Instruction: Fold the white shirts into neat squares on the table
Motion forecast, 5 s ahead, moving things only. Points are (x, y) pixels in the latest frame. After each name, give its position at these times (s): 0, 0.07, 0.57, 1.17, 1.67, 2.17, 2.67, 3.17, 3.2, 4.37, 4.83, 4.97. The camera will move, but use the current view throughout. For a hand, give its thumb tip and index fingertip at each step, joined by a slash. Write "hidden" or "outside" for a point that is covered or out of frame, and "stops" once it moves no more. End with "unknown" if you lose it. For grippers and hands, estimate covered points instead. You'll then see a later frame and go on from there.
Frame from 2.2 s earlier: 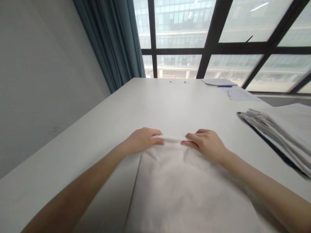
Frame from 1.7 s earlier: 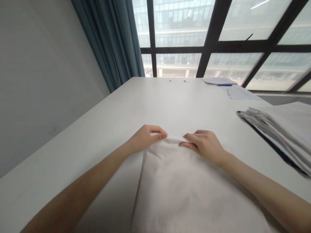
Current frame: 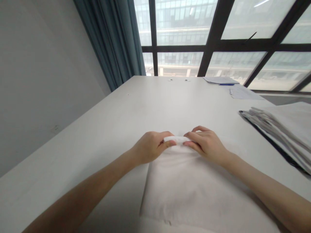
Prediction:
folded white shirt: (197, 181) (196, 181) (197, 182) (187, 168) (183, 164) (182, 157) (180, 155) (180, 155) (180, 155) (179, 155) stops
left hand: (176, 141)/(175, 143) (175, 139)/(175, 144) (174, 141)/(175, 143) (163, 128)/(160, 133) (157, 125)/(153, 131) (153, 126)/(150, 129) (154, 126)/(150, 129) (153, 126)/(151, 128) (153, 126)/(151, 127) (164, 138)/(166, 127) (158, 133)/(160, 123) (160, 135)/(160, 124)
right hand: (184, 143)/(186, 143) (184, 143)/(186, 143) (183, 144)/(184, 144) (191, 134)/(202, 140) (200, 134)/(212, 137) (202, 127)/(200, 126) (167, 189)/(161, 178) (170, 192)/(162, 189) (170, 191)/(161, 189) (185, 228)/(157, 204) (184, 146)/(179, 136) (183, 147)/(179, 135)

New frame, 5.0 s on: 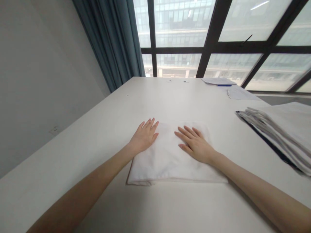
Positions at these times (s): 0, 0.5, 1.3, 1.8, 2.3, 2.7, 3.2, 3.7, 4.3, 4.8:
folded white shirt: (175, 150) (176, 151) (180, 145) stops
left hand: (158, 134)/(158, 123) (179, 178)/(176, 146) (183, 171)/(178, 140) (166, 164)/(168, 142) (161, 155)/(167, 144) stops
right hand: (180, 145)/(176, 133) (180, 147)/(176, 133) (190, 146)/(184, 135) (195, 157)/(187, 142) (197, 153)/(188, 143) stops

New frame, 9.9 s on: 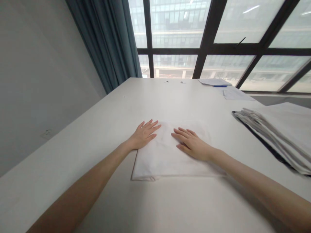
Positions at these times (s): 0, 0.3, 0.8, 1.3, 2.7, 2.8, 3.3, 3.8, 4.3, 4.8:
folded white shirt: (176, 148) (176, 148) (176, 148) (176, 148) (184, 158) (185, 158) (186, 159) (188, 167) (190, 171) (190, 171)
left hand: (156, 134)/(160, 126) (155, 132)/(160, 126) (156, 135)/(162, 127) (166, 149)/(166, 135) (151, 142)/(147, 130) (151, 141)/(147, 129) (143, 132)/(142, 125) (147, 138)/(141, 132) (141, 133)/(139, 136) (142, 133)/(140, 136)
right hand: (177, 145)/(171, 135) (165, 158)/(157, 145) (175, 155)/(166, 150) (187, 149)/(182, 137) (184, 125)/(184, 129) (183, 126)/(181, 127) (192, 129)/(187, 119) (197, 126)/(197, 116) (198, 122)/(204, 118) (199, 120)/(204, 113)

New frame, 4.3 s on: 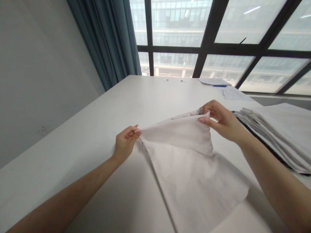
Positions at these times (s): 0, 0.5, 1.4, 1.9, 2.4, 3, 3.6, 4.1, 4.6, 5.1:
folded white shirt: (190, 168) (191, 168) (191, 169) (191, 169) (188, 165) (187, 162) (187, 159) (187, 154) (178, 153) (178, 153)
left hand: (141, 130)/(139, 133) (142, 130)/(140, 134) (145, 132)/(147, 131) (145, 132)/(146, 133) (144, 131)/(146, 129) (151, 142)/(160, 138) (157, 156)/(161, 139) (161, 155)/(161, 138) (171, 155)/(162, 146) (169, 141)/(169, 126)
right hand: (200, 119)/(205, 116) (200, 118)/(205, 111) (193, 124)/(188, 120) (191, 122)/(187, 122) (189, 132)/(185, 118) (176, 146)/(171, 135) (180, 141)/(172, 132) (190, 148)/(184, 138) (185, 148)/(174, 138) (188, 141)/(182, 130)

